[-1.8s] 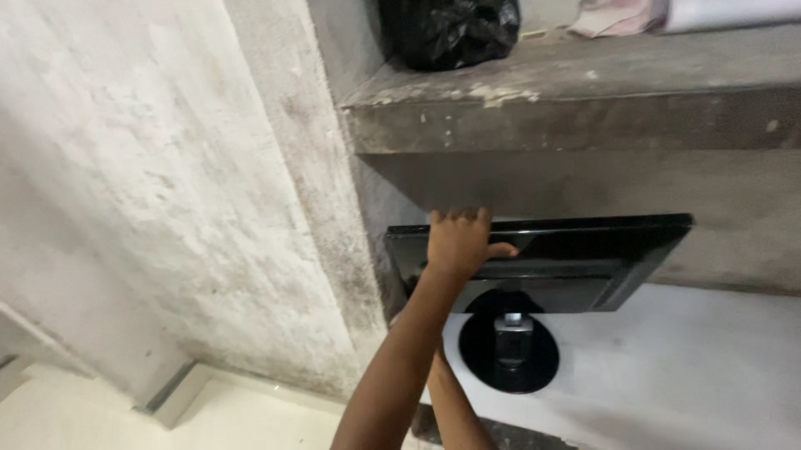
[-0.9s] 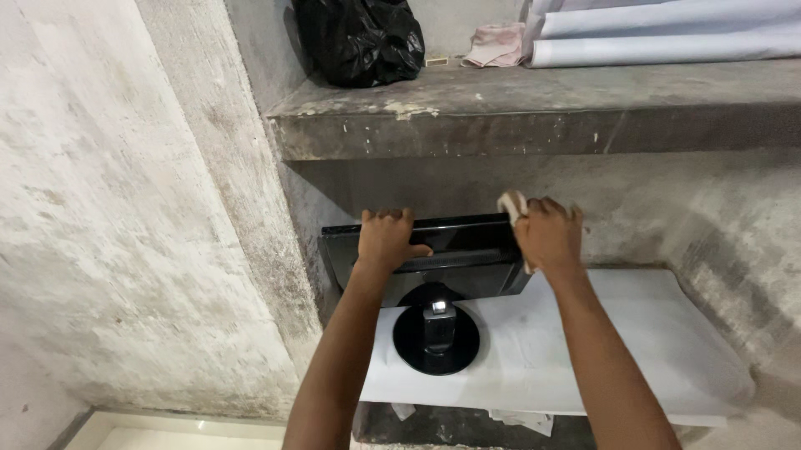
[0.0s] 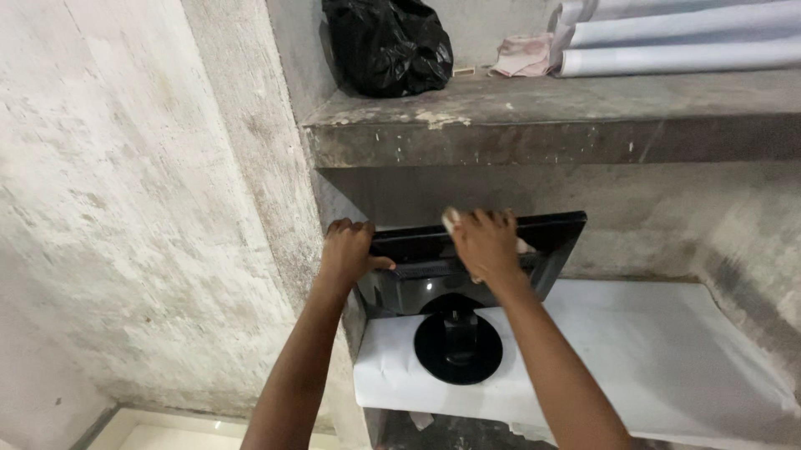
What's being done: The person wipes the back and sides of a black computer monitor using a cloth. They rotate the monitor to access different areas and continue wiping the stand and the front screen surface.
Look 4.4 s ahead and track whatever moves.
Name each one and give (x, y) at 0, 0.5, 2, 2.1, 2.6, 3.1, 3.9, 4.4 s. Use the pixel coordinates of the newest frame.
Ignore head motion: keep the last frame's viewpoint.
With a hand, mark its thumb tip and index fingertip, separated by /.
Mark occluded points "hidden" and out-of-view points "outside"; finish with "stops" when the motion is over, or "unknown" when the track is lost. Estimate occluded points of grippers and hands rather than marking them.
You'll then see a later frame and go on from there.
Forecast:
beige patterned wiping cloth: (466, 228) (443, 237) (528, 318) (530, 310) (467, 321) (460, 326) (650, 448) (576, 358)
left hand: (392, 271)/(367, 239) (390, 267)/(367, 234) (492, 249)/(461, 228) (493, 250)/(461, 229) (490, 256)/(457, 232) (491, 256)/(458, 240) (492, 250)/(460, 233) (479, 243)/(459, 221)
right hand: (458, 227)/(463, 220) (431, 233)/(436, 222) (552, 292)/(541, 294) (550, 300)/(548, 303) (471, 319)/(475, 316) (456, 333)/(461, 327) outside/(519, 421) (584, 308)/(570, 283)

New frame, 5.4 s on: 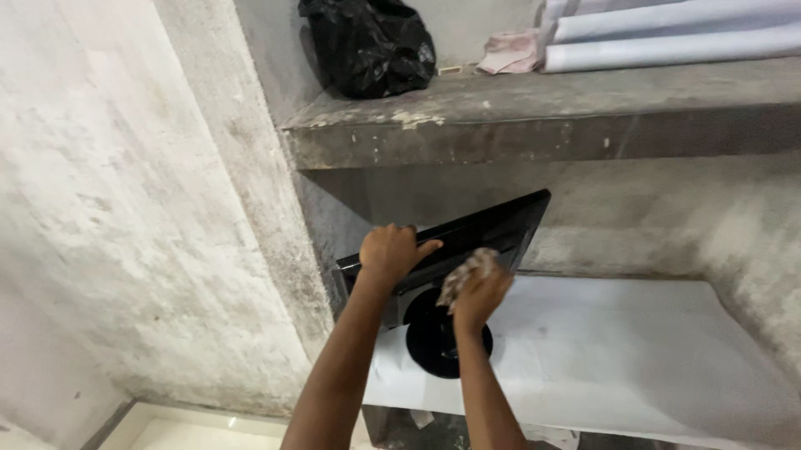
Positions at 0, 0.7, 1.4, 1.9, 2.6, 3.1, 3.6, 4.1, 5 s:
black computer monitor: (446, 266) (445, 267) (444, 266) (444, 265) (443, 268) (441, 269) (447, 268) (445, 289) (447, 269)
beige patterned wiping cloth: (467, 275) (432, 330) (429, 365) (395, 339) (472, 362) (427, 376) (439, 370) (452, 364) (528, 322)
left hand: (441, 245)/(405, 246) (440, 249)/(405, 247) (440, 248)/(406, 249) (439, 247)/(406, 248) (439, 246)/(406, 248) (446, 244)/(409, 250) (448, 242)/(431, 235) (481, 238)/(463, 229) (467, 246)/(459, 204)
right hand: (482, 270)/(488, 257) (444, 323)/(447, 313) (416, 382)/(434, 354) (398, 333)/(412, 321) (477, 367)/(476, 350) (434, 364)/(426, 350) (413, 355)/(442, 336) (440, 367)/(471, 327) (518, 320)/(540, 303)

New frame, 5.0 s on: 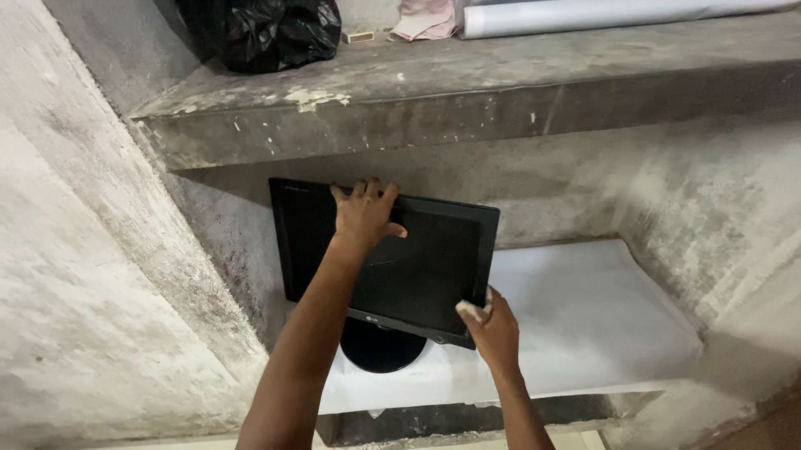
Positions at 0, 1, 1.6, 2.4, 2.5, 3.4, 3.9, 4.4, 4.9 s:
beige patterned wiping cloth: (473, 309) (484, 268) (487, 268) (487, 273) (489, 281) (408, 351) (408, 334) (409, 332) (392, 336)
left hand: (403, 236)/(391, 189) (368, 240)/(354, 190) (356, 251)/(324, 185) (352, 261)/(326, 183) (352, 257)/(325, 186) (351, 252)/(330, 203) (405, 374)/(376, 337) (406, 371)/(374, 337) (394, 355)/(375, 330)
right hand: (463, 308)/(483, 287) (475, 268)/(483, 255) (473, 267)/(494, 254) (480, 271)/(492, 259) (483, 284)/(492, 271) (386, 372)/(393, 340) (401, 337)/(409, 317) (402, 334)/(409, 323) (384, 351)/(383, 326)

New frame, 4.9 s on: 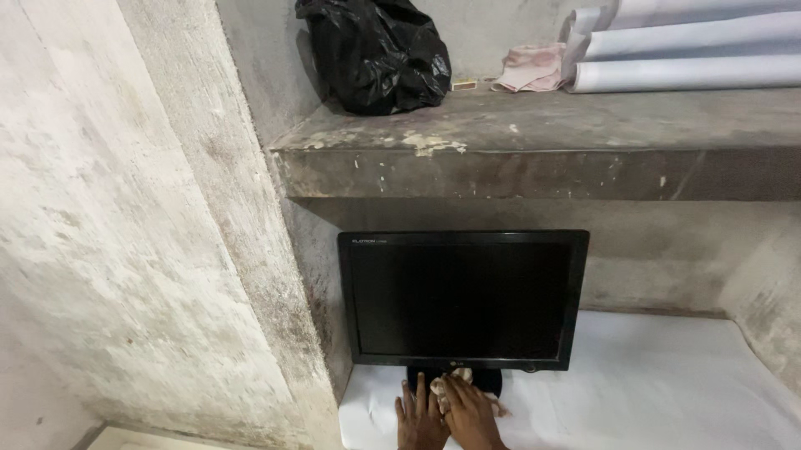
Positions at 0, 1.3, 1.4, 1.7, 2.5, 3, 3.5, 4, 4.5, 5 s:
beige patterned wiping cloth: (453, 386) (481, 375) (514, 384) (498, 386) (448, 390) (422, 375) (433, 381) (475, 376) (461, 386) (434, 387)
left hand: (452, 408)/(433, 376) (465, 419)/(432, 377) (467, 416)/(432, 376) (468, 412)/(434, 378) (462, 422)/(434, 388) (448, 427)/(432, 392) (453, 425)/(433, 386) (449, 412)/(413, 370) (452, 423)/(414, 375) (447, 428)/(419, 377)
right hand: (443, 402)/(443, 374) (476, 373)/(479, 363) (475, 360)/(481, 354) (466, 336)/(469, 338) (448, 394)/(440, 376) (407, 368)/(409, 365) (430, 380)/(429, 372) (465, 374)/(471, 361) (458, 393)/(461, 371) (430, 408)/(426, 379)

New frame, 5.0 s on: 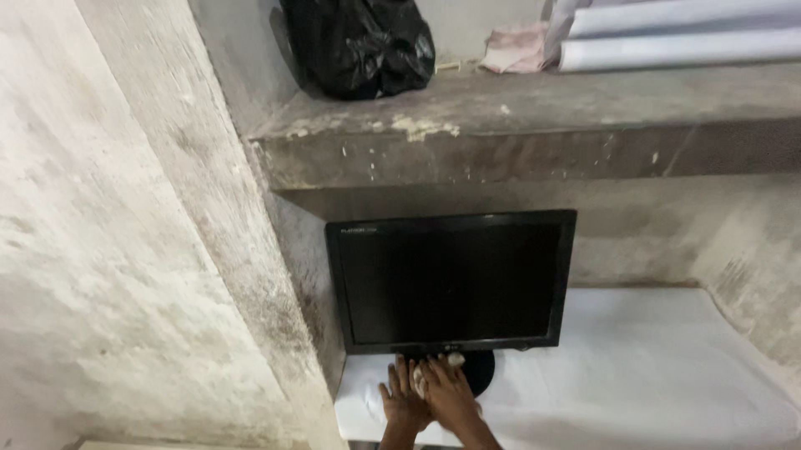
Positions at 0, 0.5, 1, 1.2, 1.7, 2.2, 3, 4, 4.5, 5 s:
beige patterned wiping cloth: (432, 373) (463, 393) (424, 353) (402, 353) (466, 238) (474, 221) (417, 289) (485, 303) (533, 304) (474, 334)
right hand: (428, 394)/(423, 366) (463, 405)/(462, 379) (415, 366)/(410, 356) (395, 367)/(389, 355) (451, 250)/(455, 236) (471, 234)/(470, 213) (413, 313)/(403, 296) (481, 321)/(480, 298) (527, 326)/(536, 300) (473, 354)/(473, 328)

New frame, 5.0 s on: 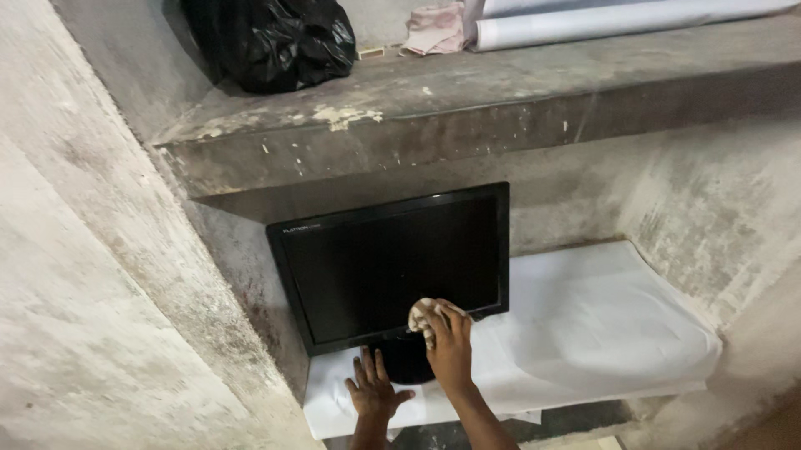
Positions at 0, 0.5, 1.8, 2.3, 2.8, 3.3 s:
beige patterned wiping cloth: (428, 315) (483, 312) (476, 250) (361, 215) (342, 311) (487, 358)
left hand: (415, 395)/(375, 350) (416, 393)/(376, 349) (416, 397)/(375, 352) (417, 397)/(376, 351) (413, 395)/(375, 357) (422, 385)/(393, 341)
right hand: (429, 335)/(425, 310) (482, 329)/(488, 307) (473, 262)/(482, 236) (355, 224)/(349, 209) (334, 331)/(314, 319) (483, 364)/(476, 340)

